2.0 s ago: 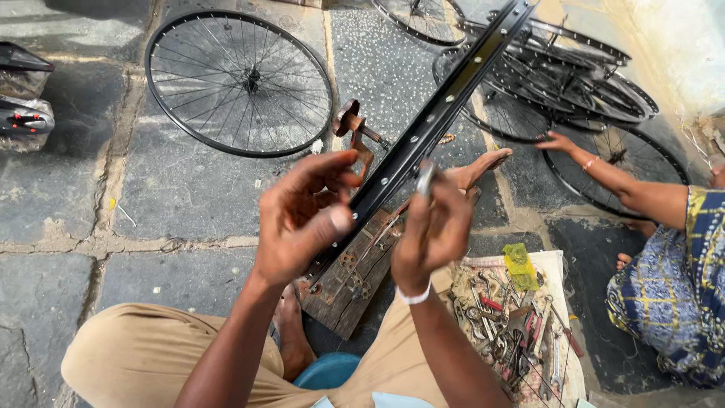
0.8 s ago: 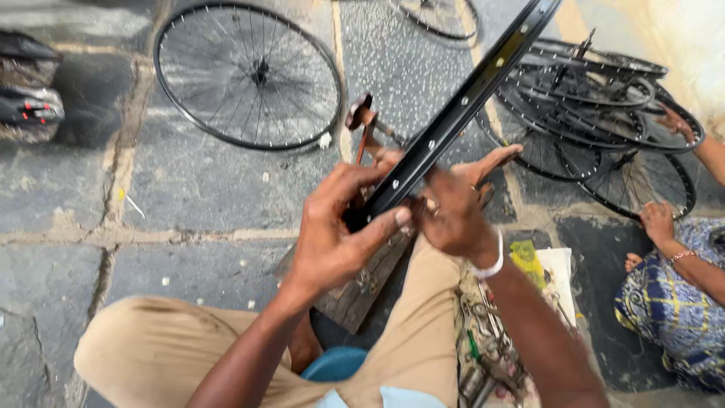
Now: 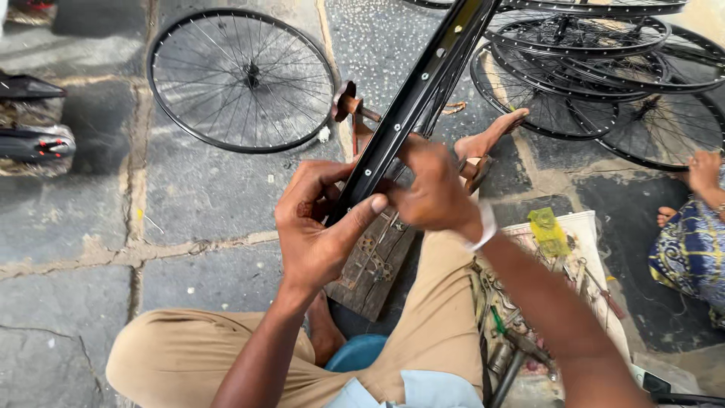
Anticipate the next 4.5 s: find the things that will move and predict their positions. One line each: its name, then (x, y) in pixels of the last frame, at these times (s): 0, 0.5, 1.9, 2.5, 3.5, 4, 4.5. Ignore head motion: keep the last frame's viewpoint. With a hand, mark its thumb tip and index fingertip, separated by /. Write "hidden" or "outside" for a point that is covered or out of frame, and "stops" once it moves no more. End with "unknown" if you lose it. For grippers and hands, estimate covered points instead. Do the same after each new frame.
black spoked bicycle wheel: (410, 111) (406, 123) (401, 126) (369, 182) stops
round silver spoke wrench: hidden hidden (423, 198) (397, 271) (363, 248) (360, 244) (358, 243)
left hand: (382, 199)/(357, 168) (382, 209)/(362, 159) (348, 205)/(337, 162) (262, 235)/(278, 240) (277, 233)/(290, 241) (281, 234)/(293, 241) (329, 280)/(315, 253)
right hand: (372, 182)/(367, 156) (378, 197)/(390, 168) (417, 208)/(415, 204) (396, 272)/(393, 274) (361, 258)/(363, 248) (357, 252)/(360, 245) (356, 252)/(358, 245)

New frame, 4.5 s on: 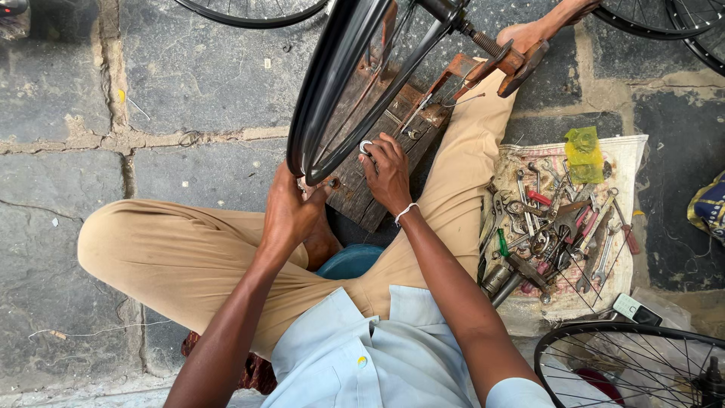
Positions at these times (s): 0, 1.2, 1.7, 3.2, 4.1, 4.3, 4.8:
black spoked bicycle wheel: (368, 70) (376, 57) (372, 67) outside outside stops
left hand: (324, 189)/(309, 156) (339, 128)/(318, 114) (324, 184)/(306, 181) (368, 131)/(357, 57) (371, 111)/(334, 34) (334, 102)/(310, 0) (373, 128)/(341, 35)
right hand: (362, 157)/(366, 148) (363, 157)/(366, 147) (363, 159)/(367, 150) (348, 128)/(381, 81) (375, 44)/(386, 19) (372, 68)/(364, 40) (387, 66)/(393, 29)

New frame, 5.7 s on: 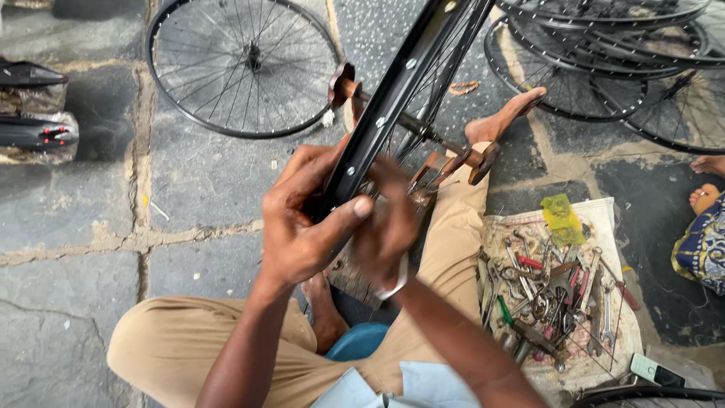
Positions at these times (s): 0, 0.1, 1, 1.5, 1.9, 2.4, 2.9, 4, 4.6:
black spoked bicycle wheel: (406, 102) (403, 99) (418, 95) (393, 110) (369, 145) (369, 145) (362, 147) (376, 137) (359, 151)
left hand: (366, 208)/(349, 145) (371, 198)/(340, 132) (370, 200)/(346, 158) (389, 170)/(336, 85) (249, 236)/(263, 235) (284, 241)/(283, 238) (304, 250)/(300, 240) (374, 138)/(348, 109) (321, 257)/(311, 246)
right hand: (364, 197)/(381, 160) (370, 178)/(378, 155) (339, 179)/(347, 149) (398, 150)/(395, 142) (395, 247)/(389, 255) (354, 226)/(378, 247) stops

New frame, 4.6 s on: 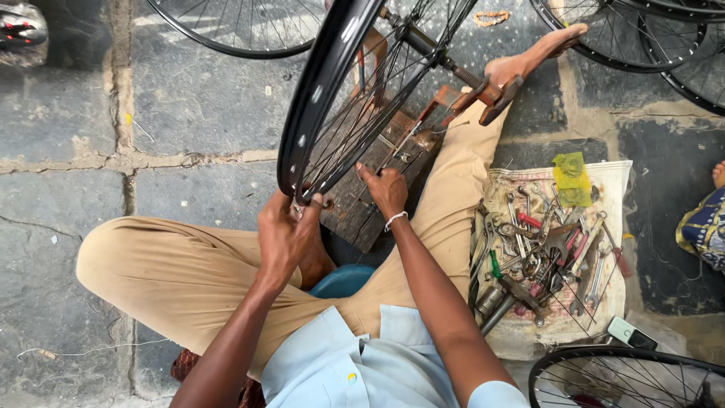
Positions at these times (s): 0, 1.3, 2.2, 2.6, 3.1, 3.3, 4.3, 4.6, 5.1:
black spoked bicycle wheel: (368, 79) (415, 4) (394, 33) (383, 43) (378, 43) (374, 47) (383, 49) (386, 45) (397, 31)
round silver spoke wrench: hidden hidden hidden (334, 96) (320, 103) (327, 100) (332, 106) (333, 106) (377, 120)
left hand: (316, 199)/(306, 186) (338, 127)/(324, 68) (327, 141)/(285, 83) (322, 149)/(292, 83) (320, 150)/(291, 103) (324, 146)/(294, 87) (321, 153)/(294, 104) (323, 153)/(293, 99) (330, 145)/(311, 85)
right hand: (356, 164)/(381, 189) (330, 138)/(348, 97) (337, 100)/(338, 73) (336, 134)/(318, 72) (343, 136)/(313, 78) (302, 98)/(328, 77) (325, 140)/(314, 94) (328, 143)/(307, 83) (326, 139)/(344, 104)

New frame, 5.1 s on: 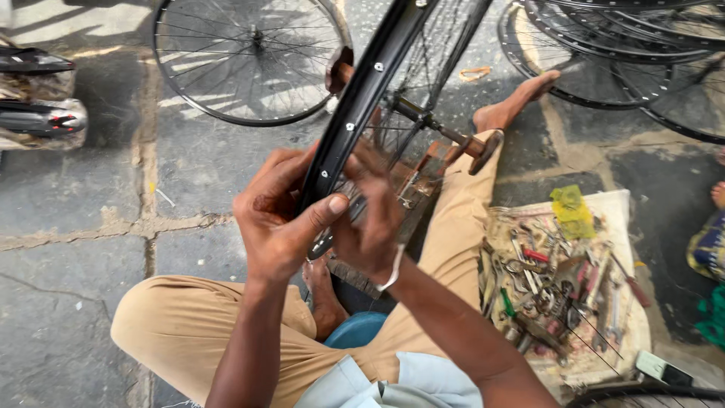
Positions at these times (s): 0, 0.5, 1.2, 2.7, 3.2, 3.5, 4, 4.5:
black spoked bicycle wheel: (391, 100) (372, 126) (373, 159) (351, 181) (346, 186) (360, 181) (358, 183) (369, 178)
round silver spoke wrench: (379, 175) (405, 180) (400, 260) (334, 252) (313, 268) (312, 260) (327, 264) (337, 289)
left hand: (341, 200)/(323, 152) (307, 189)/(291, 144) (325, 210)/(321, 213) (319, 218)/(330, 206) (309, 212)/(327, 209) (316, 212)/(327, 211) (321, 210)/(329, 214) (338, 213)/(330, 225)
right hand: (338, 196)/(351, 166) (402, 199)/(407, 187) (399, 264)/(398, 268) (325, 248)/(338, 250) (288, 257)/(316, 261) (291, 251)/(314, 261) (319, 259)/(330, 260) (324, 292)/(344, 296)

